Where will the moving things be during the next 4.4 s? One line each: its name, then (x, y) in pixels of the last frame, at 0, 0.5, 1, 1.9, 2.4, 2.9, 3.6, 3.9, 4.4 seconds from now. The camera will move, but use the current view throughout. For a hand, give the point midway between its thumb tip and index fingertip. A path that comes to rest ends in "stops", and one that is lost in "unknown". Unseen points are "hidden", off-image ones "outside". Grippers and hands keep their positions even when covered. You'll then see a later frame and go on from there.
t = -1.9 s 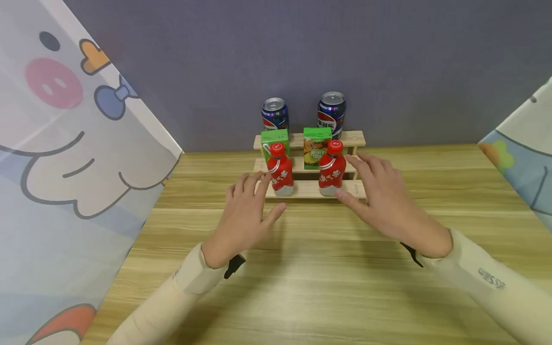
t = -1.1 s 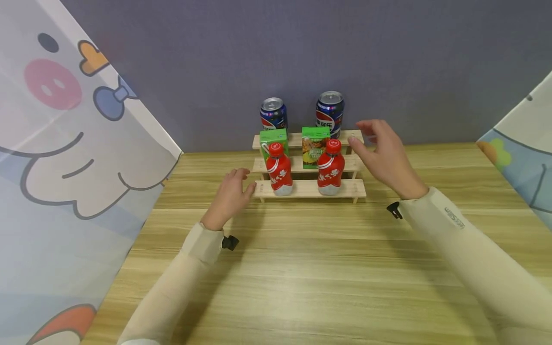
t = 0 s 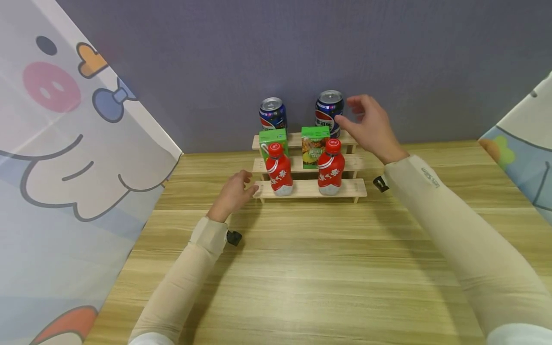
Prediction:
blue Pepsi can: (329, 112) (329, 112) (329, 112) (328, 112) (329, 112) (328, 112) (336, 112) (342, 112) (349, 112)
right hand: (346, 104) (344, 98) (338, 96) (332, 95) (331, 95) (332, 95) (340, 94) (346, 94) (356, 91)

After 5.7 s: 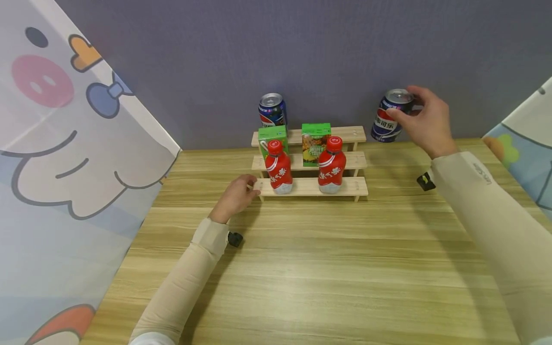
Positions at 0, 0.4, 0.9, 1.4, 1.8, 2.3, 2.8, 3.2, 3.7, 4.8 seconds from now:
blue Pepsi can: (392, 115) (392, 124) (388, 133) (382, 138) (380, 141) stops
right hand: (404, 95) (403, 105) (399, 116) (394, 123) (391, 127) (391, 127) (391, 128) (391, 128) (393, 124) (379, 95)

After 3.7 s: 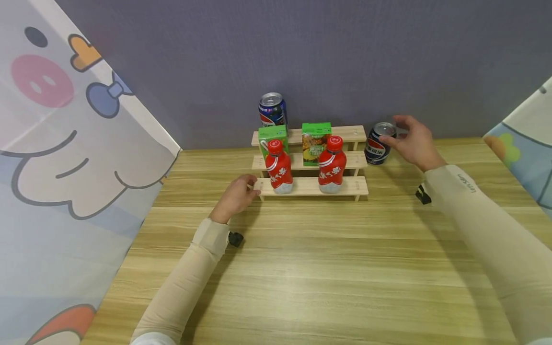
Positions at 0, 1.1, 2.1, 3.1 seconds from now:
right hand: (393, 124) (379, 94) (337, 91) (293, 95)

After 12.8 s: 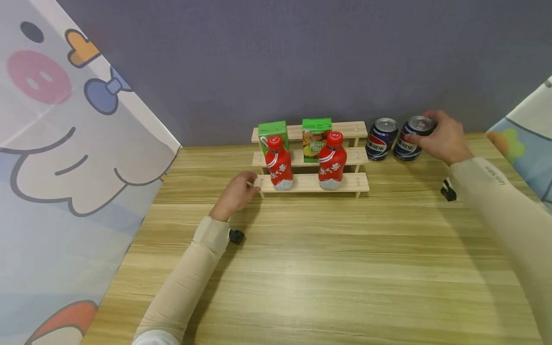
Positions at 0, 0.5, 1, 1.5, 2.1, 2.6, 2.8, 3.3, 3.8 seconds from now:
blue Pepsi can: (413, 138) (408, 139) (409, 140) (403, 146) stops
right hand: (424, 123) (421, 123) (421, 126) (426, 119) (421, 109) (402, 104) (392, 104) (367, 109) (347, 112)

